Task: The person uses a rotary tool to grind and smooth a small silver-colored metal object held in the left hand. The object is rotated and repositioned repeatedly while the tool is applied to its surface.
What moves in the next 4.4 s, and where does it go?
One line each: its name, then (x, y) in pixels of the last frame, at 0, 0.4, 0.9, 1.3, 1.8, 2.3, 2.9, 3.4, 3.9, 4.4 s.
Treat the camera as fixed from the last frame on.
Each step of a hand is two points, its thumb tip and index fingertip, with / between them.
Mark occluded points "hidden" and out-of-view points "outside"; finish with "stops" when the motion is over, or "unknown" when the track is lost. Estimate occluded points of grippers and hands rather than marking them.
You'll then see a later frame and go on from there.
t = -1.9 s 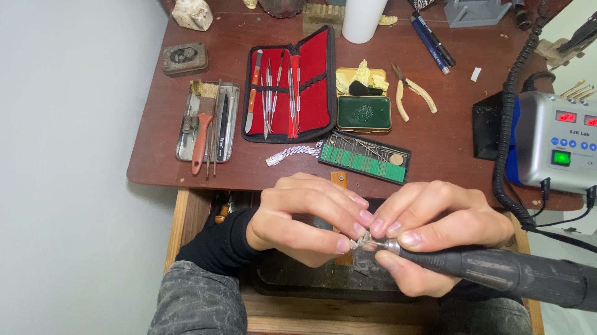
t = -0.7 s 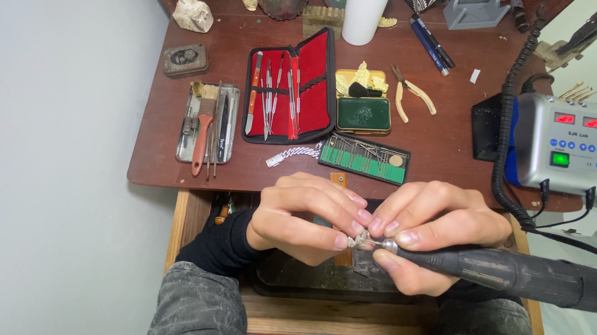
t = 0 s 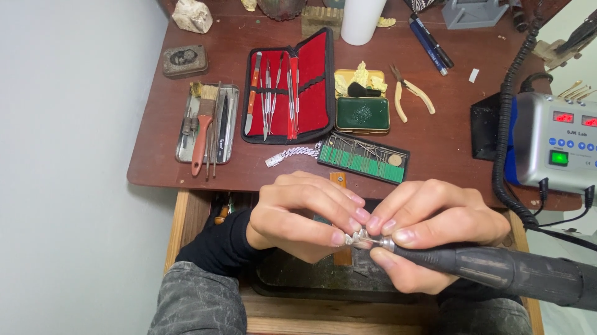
small silver teeth-shaped metal piece: (355, 236) (355, 237) (357, 228) (361, 226) (363, 233) (364, 233) (359, 195) (362, 204) (364, 208) (361, 212)
black rotary tool handpiece: (504, 269) (505, 270) (523, 266) (512, 281) (496, 277) (492, 277) (486, 254) (487, 262) (490, 267) (490, 267)
left hand: (359, 240)/(339, 234) (361, 242)/(339, 235) (362, 240)/(335, 223) (363, 238)/(342, 229) (360, 232)/(347, 232) (371, 245)/(349, 232) (357, 201)/(339, 196) (359, 211)/(341, 201) (360, 211)/(345, 204) (362, 219)/(343, 213)
right hand: (377, 256)/(405, 235) (378, 256)/(407, 237) (420, 258)/(442, 221) (461, 233)/(443, 194) (384, 240)/(419, 223) (385, 240)/(423, 226) (379, 209)/(420, 189) (387, 222)/(430, 201) (387, 226)/(432, 210) (386, 225)/(427, 210)

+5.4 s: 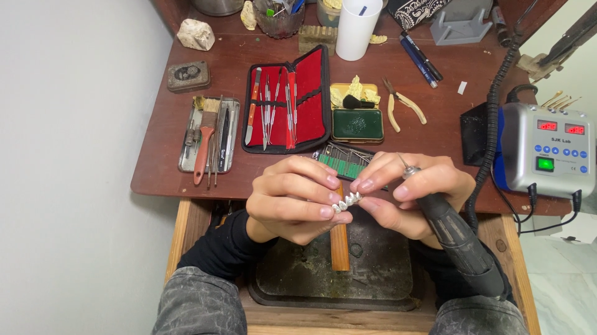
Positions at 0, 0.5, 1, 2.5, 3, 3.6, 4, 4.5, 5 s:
small silver teeth-shaped metal piece: (346, 202) (340, 152) (342, 146) (342, 150) (341, 149) (341, 157) (341, 164) (333, 168) (333, 169)
black rotary tool handpiece: (455, 237) (436, 211) (434, 203) (432, 204) (432, 204) (434, 212) (450, 234) (497, 221) (479, 216)
left hand: (353, 218)/(331, 211) (341, 157)/(327, 152) (338, 149)/(328, 146) (341, 155)/(325, 156) (340, 154)/(324, 155) (346, 167)/(325, 153) (342, 174)/(321, 163) (337, 177)/(316, 162) (340, 175)/(319, 157)
right hand: (368, 207)/(399, 189) (358, 164)/(385, 149) (362, 154)/(387, 140) (362, 157)/(387, 143) (360, 159)/(387, 145) (360, 166)/(388, 152) (380, 190)/(389, 174) (402, 186)/(421, 173) (378, 192)/(405, 177)

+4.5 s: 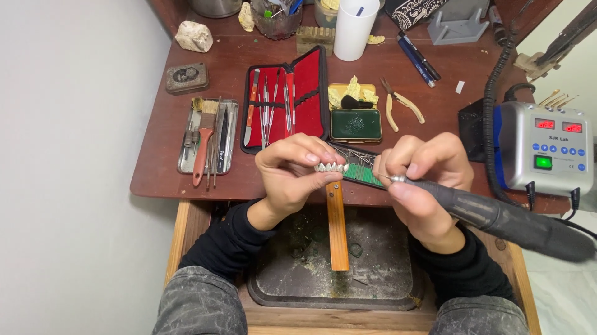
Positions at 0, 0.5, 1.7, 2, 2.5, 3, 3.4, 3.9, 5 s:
small silver teeth-shaped metal piece: (332, 167) (332, 168) (335, 171) (341, 176) (337, 182) (336, 181) (336, 178) (335, 178) (338, 185)
black rotary tool handpiece: (494, 218) (477, 213) (473, 215) (473, 222) stops
left hand: (336, 176)/(315, 161) (339, 175)/(318, 157) (342, 179)/(321, 162) (345, 185)/(325, 173) (346, 188)/(328, 175) (345, 187)/(325, 173) (345, 185)/(324, 171) (345, 183)/(323, 170) (348, 191)/(332, 180)
right hand: (400, 185)/(419, 172) (377, 191)/(403, 175) (369, 193)/(389, 176) (368, 198)/(390, 180) (362, 201)/(383, 185) (364, 203)/(382, 187) (364, 200)/(384, 184) (361, 200)/(383, 183) (367, 204)/(389, 182)

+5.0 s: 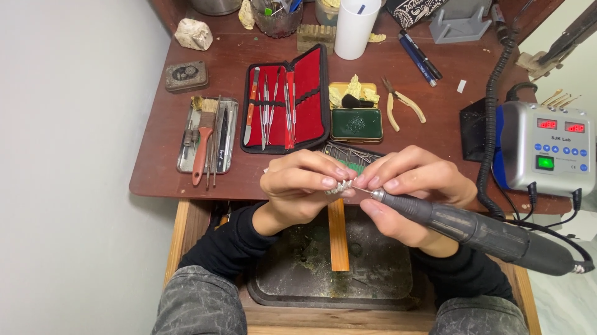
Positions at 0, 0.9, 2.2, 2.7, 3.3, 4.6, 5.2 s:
left hand: (349, 194)/(333, 182) (342, 190)/(323, 177) (338, 198)/(322, 181) (338, 199)/(322, 183) stops

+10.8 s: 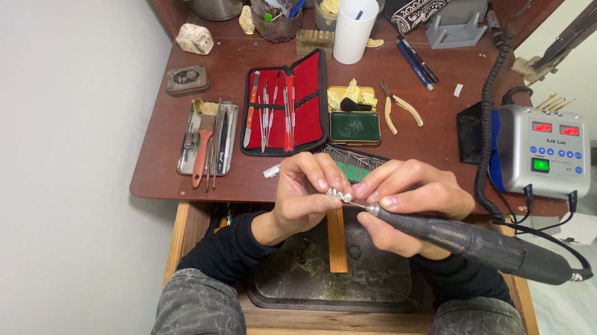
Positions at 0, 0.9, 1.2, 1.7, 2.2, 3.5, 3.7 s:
black rotary tool handpiece: (472, 243) (470, 240) (472, 241) (473, 241) (471, 239) (478, 226) (476, 227)
left hand: (337, 203)/(320, 188) (338, 201)/(319, 187) (337, 202)/(319, 187) (337, 202)/(319, 187) (335, 201)/(319, 188) (342, 214)/(319, 196) (340, 215)/(320, 197)

